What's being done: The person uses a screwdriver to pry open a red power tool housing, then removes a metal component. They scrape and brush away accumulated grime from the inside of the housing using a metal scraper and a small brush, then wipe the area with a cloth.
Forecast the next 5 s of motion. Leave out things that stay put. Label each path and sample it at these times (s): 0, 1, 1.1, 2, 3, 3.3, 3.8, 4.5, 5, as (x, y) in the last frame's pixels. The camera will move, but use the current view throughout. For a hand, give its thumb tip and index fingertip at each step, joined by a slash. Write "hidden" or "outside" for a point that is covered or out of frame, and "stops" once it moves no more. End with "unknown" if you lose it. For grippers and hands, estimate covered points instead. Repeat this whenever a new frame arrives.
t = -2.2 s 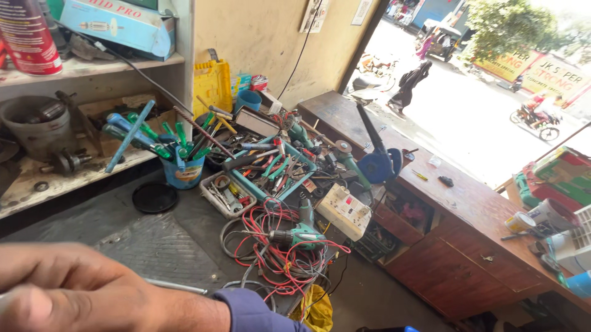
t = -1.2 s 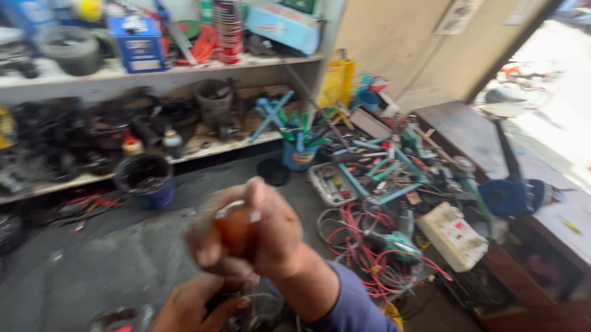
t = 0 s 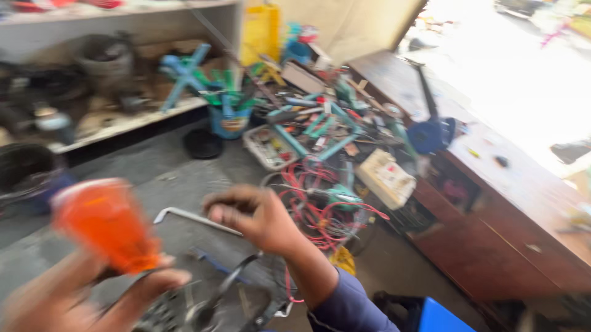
orange-handled screwdriver: (125, 249) outside outside outside outside outside hidden hidden hidden
left hand: (160, 286)/(150, 250) (55, 311)/(53, 296) (16, 327)/(11, 309) outside outside outside outside outside outside
right hand: (218, 218)/(214, 205) (345, 156)/(371, 147) (319, 155)/(339, 142) outside outside outside unknown

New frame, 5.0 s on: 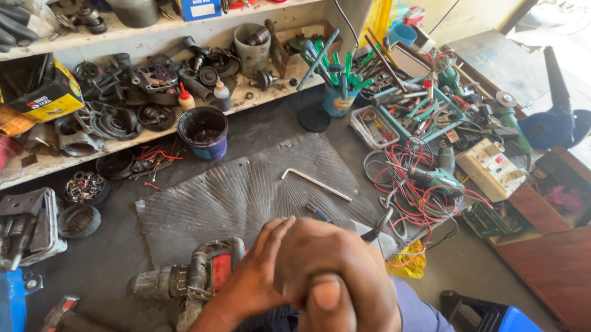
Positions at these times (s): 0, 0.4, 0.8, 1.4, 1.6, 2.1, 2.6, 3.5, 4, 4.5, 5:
orange-handled screwdriver: hidden (273, 227) (275, 235) (279, 249) (280, 253) hidden hidden hidden (318, 280) (309, 254) (297, 243)
left hand: (308, 291)/(295, 218) (308, 292)/(283, 218) (308, 274)/(292, 218) (305, 293)/(288, 219) (304, 298)/(284, 220) (303, 305)/(285, 226) (304, 304)/(287, 229) (315, 296)/(321, 241) outside/(381, 263) outside/(327, 243) (294, 288)/(302, 270)
right hand: (328, 298)/(297, 293) (311, 178)/(272, 207) (284, 257)/(268, 282) (321, 233)/(325, 262) (317, 196)/(299, 223) (306, 201)/(300, 264) (360, 250)/(359, 279) (305, 315)/(300, 291) (285, 300)/(273, 259) (296, 301)/(303, 274) (299, 271)/(287, 269)

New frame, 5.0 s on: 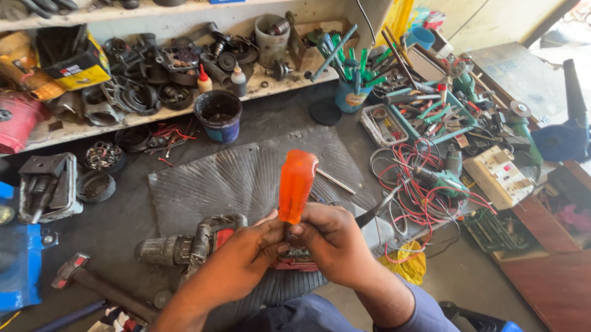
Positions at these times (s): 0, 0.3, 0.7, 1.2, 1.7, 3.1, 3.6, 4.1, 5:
orange-handled screwdriver: (293, 205) (322, 209) (277, 193) (187, 181) (157, 191) (125, 236) stops
red demolition hammer: (282, 254) (282, 254) (282, 254) (282, 254) (282, 254) (294, 232) (285, 233) (291, 240) (313, 239)
square vented metal end cover: (298, 247) (298, 247) (298, 247) (298, 247) (298, 247) (345, 207) (338, 205) (341, 205) (372, 207)
left hand: (287, 249)/(296, 235) (300, 249)/(294, 237) (298, 244)/(298, 233) (272, 226)/(275, 224) (139, 252)/(136, 249) (320, 257)/(308, 193) (317, 252)/(304, 193) (326, 258)/(315, 172) (357, 252)/(349, 189)
right hand: (292, 228)/(282, 226) (292, 242)/(293, 225) (296, 238)/(290, 218) (312, 236)/(300, 195) (374, 235)/(375, 217) (360, 250)/(355, 192) (356, 249)/(352, 190) (355, 252)/(350, 190) (388, 215)/(379, 213)

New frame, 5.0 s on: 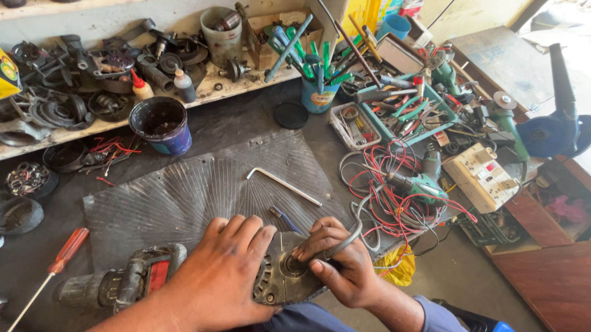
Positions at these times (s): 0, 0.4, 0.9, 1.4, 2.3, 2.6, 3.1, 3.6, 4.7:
red demolition hammer: (249, 277) (251, 278) (252, 272) (222, 274) stops
square vented metal end cover: (268, 272) (267, 272) (205, 269) (134, 308) outside outside outside outside (84, 236)
left hand: (276, 312)/(272, 226) (272, 314)/(273, 223) (224, 318)/(207, 208) outside/(133, 251) outside outside outside outside (51, 203)/(71, 211)
right hand: (311, 264)/(305, 259) (310, 265)/(306, 261) (303, 264)/(300, 252) (309, 258)/(314, 247) outside outside outside outside outside

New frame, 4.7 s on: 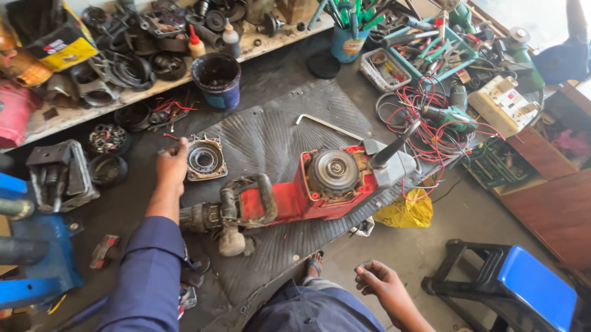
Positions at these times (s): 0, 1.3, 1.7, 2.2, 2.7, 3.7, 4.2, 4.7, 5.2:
square vented metal end cover: (205, 160) (224, 132) (220, 134) (200, 127) (240, 116) (359, 286) outside outside outside
left hand: (190, 125)/(192, 140) (240, 143)/(202, 129) (234, 149)/(197, 127) (218, 141)/(178, 121) (249, 140)/(206, 93) outside/(332, 301) outside outside outside
right hand: (360, 271)/(358, 275) (395, 172)/(397, 158) (385, 175)/(390, 157) (384, 176)/(389, 158) (392, 169)/(399, 152) (408, 271)/(332, 259) outside outside outside

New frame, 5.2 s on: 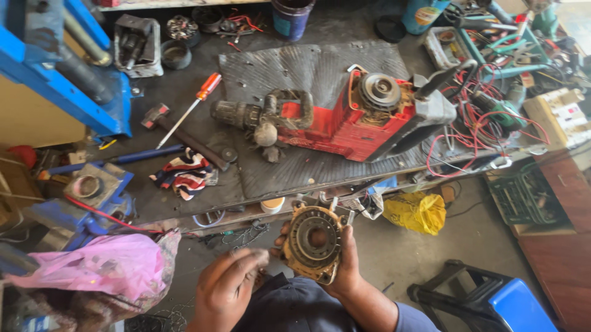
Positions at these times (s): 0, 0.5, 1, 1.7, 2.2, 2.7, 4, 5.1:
square vented metal end cover: (316, 240) (335, 233) (354, 232) (452, 246) outside outside outside outside
small blue brush: (374, 117) (374, 117) (374, 117) (374, 117) (374, 117) hidden hidden outside
left hand: (258, 264)/(260, 253) (229, 230)/(224, 226) (310, 257)/(325, 243) (445, 256)/(448, 249) (486, 154)/(478, 130) (511, 128)/(495, 115) outside outside
right hand: (355, 226)/(294, 217) (370, 221)/(320, 212) (382, 223)/(340, 218) (472, 246)/(435, 234) outside/(577, 231) outside outside outside

